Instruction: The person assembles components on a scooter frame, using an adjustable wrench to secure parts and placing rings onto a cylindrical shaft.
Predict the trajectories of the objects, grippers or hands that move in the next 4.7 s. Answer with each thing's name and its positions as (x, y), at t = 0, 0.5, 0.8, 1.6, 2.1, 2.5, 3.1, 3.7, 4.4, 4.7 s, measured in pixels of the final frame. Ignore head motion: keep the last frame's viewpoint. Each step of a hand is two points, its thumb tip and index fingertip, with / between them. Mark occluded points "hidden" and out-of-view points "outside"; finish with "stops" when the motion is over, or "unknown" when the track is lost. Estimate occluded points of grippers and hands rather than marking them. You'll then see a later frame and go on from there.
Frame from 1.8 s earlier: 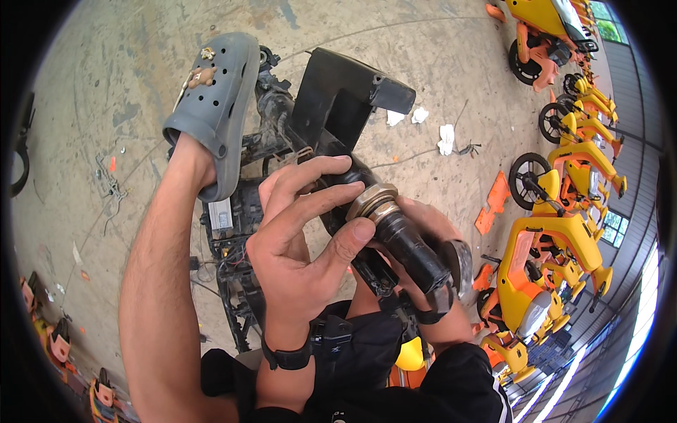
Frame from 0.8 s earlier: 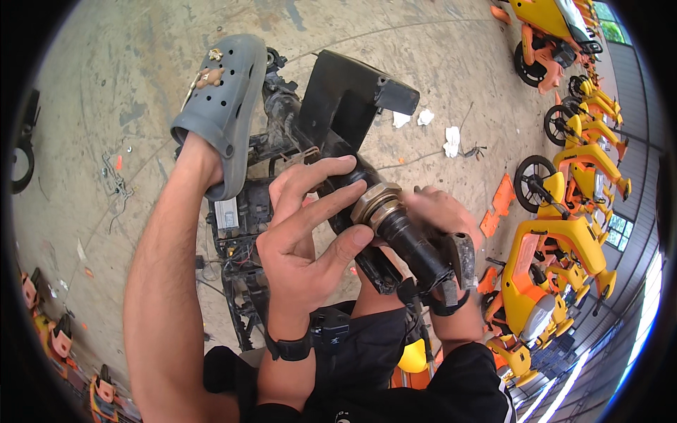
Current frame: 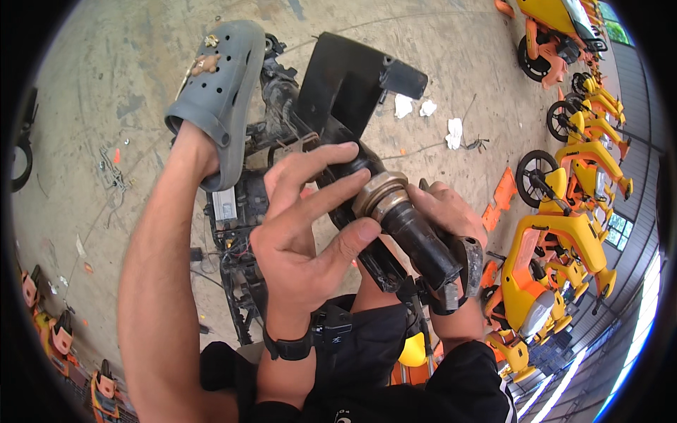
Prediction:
adjustable wrench: (469, 260) (491, 256) (494, 247) (480, 251) (481, 250) (478, 245) (476, 272) (479, 254) (482, 253) (476, 260)
brass-colored hex nut: (383, 196) (391, 181) (391, 182) (380, 185) (381, 179) (381, 182) (392, 182) (387, 187) (389, 188) (395, 187)
left hand: (382, 223)/(363, 180) (380, 215)/(361, 164) (382, 215)/(362, 165) (377, 217)/(360, 165) (379, 218)/(360, 164) (377, 211)/(362, 170) (387, 213)/(368, 166) (388, 221)/(366, 171) (381, 219)/(370, 174) (390, 221)/(371, 173)
right hand: (399, 217)/(404, 185) (389, 218)/(413, 163) (393, 220)/(421, 160) (397, 208)/(413, 164) (401, 205)/(408, 166) (397, 208)/(401, 167) (393, 215)/(405, 176) (391, 212)/(417, 168) (387, 219)/(402, 173) (380, 217)/(412, 178)

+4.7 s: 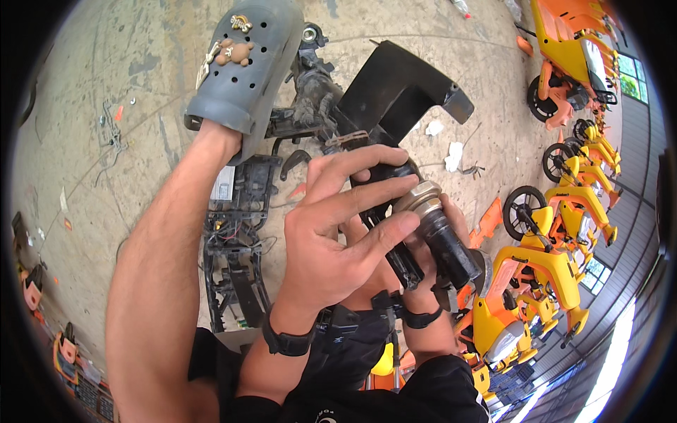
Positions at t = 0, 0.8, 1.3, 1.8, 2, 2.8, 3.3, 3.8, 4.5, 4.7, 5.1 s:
adjustable wrench: (478, 275) (478, 285) (471, 293) (468, 288) (473, 268) (479, 270) (475, 268) (478, 266) (483, 262) (475, 268) (479, 267)
left hand: (415, 228)/(405, 182) (417, 221)/(411, 180) (422, 216)/(419, 175) (411, 226)/(405, 179) (409, 231)/(401, 182) (414, 218)/(407, 176) (413, 221)/(404, 177) (413, 219)/(405, 179) (408, 224)/(404, 187) (414, 217)/(408, 179) (416, 220)/(409, 180)
right hand: (395, 224)/(432, 193) (391, 233)/(423, 202) (398, 236)/(413, 204) (396, 234)/(415, 198) (407, 221)/(426, 188) (398, 227)/(431, 189) (399, 219)/(431, 184) (393, 229)/(427, 188) (402, 232)/(425, 191) stops

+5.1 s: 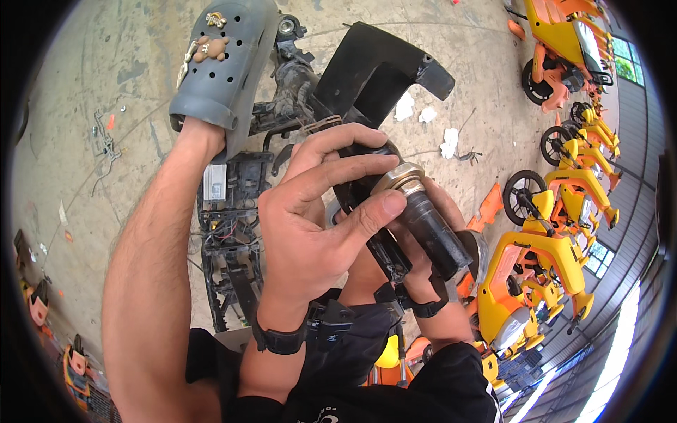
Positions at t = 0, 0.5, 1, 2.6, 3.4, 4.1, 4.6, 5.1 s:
adjustable wrench: (474, 254) (476, 257) (471, 268) (413, 279) (377, 330) (444, 215) (440, 153) (445, 146)
left hand: (399, 206)/(390, 164) (397, 205)/(387, 160) (397, 205)/(387, 161) (287, 229)/(285, 188) (294, 310)/(298, 268) (468, 374)/(452, 364) (468, 397)/(455, 389) (452, 400)/(443, 395)
right hand: (384, 225)/(412, 180) (400, 217)/(421, 173) (382, 219)/(409, 177) (413, 279)/(403, 252) (376, 343)/(369, 315) (457, 225)/(444, 220) (449, 163)/(442, 147) (453, 155)/(446, 135)

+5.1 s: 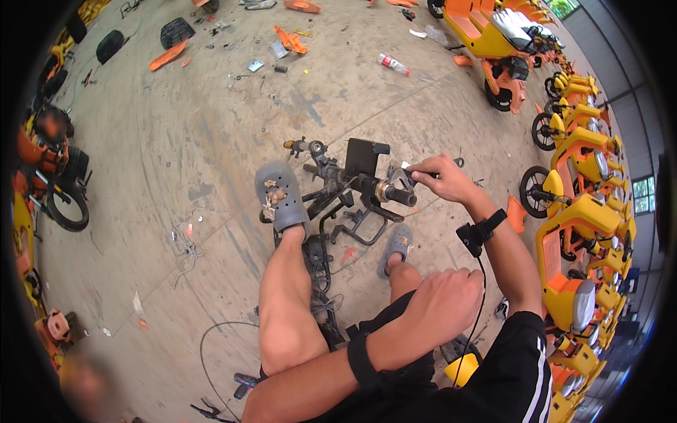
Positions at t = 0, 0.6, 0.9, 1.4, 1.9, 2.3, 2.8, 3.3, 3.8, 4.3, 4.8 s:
adjustable wrench: (410, 174) (403, 180) (400, 183) (396, 188) (395, 185) (381, 172) (395, 182) (387, 192) (389, 184) (387, 193) (428, 200)
left hand: (475, 292)/(467, 291) (465, 332)/(459, 327) (469, 331)/(471, 322) (470, 331)/(472, 324) (416, 311)/(418, 304) (361, 281)/(354, 279) (358, 291)/(353, 285) (367, 291)/(361, 286) (359, 291)/(355, 287) (373, 294)/(370, 287) (357, 203)/(354, 197)
right hand: (415, 176)/(410, 170) (403, 180)/(397, 174) (402, 184)/(396, 179) (401, 193)/(397, 187) (402, 187)/(397, 180) (389, 168)/(382, 163) (399, 184)/(397, 181) (394, 198)/(391, 191) (397, 187)/(389, 176) (395, 199)/(387, 190) (416, 205)/(415, 187)

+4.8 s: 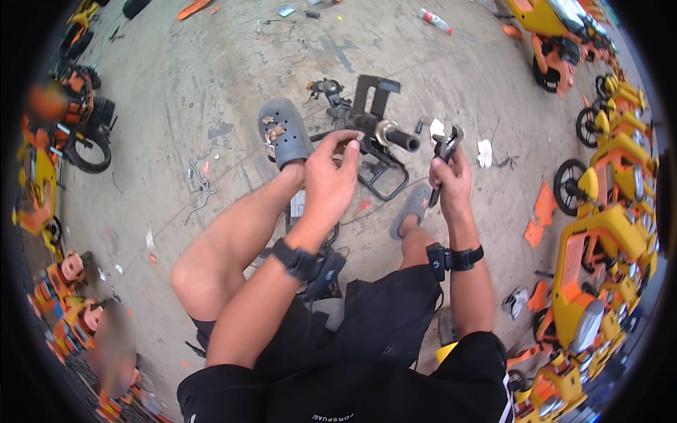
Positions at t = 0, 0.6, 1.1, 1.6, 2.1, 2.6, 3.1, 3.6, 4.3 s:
adjustable wrench: (444, 157) (438, 165) (438, 170) (432, 178) (479, 253) (490, 251) (501, 249) (474, 160) (430, 189)
left hand: (355, 146)/(354, 140) (388, 159)/(379, 140) (390, 154)/(380, 139) (385, 147)/(378, 135) (304, 172)/(318, 173) (376, 167)/(382, 166) (376, 176)/(384, 174) (364, 190)/(370, 187) (438, 216)/(453, 211)
right hand: (428, 160)/(432, 140) (408, 167)/(408, 139) (404, 168)/(404, 142) (398, 164)/(401, 142) (470, 253)/(470, 257) (460, 306)/(460, 307) (512, 258)/(516, 258) (498, 185)/(494, 156) (444, 238)/(450, 211)

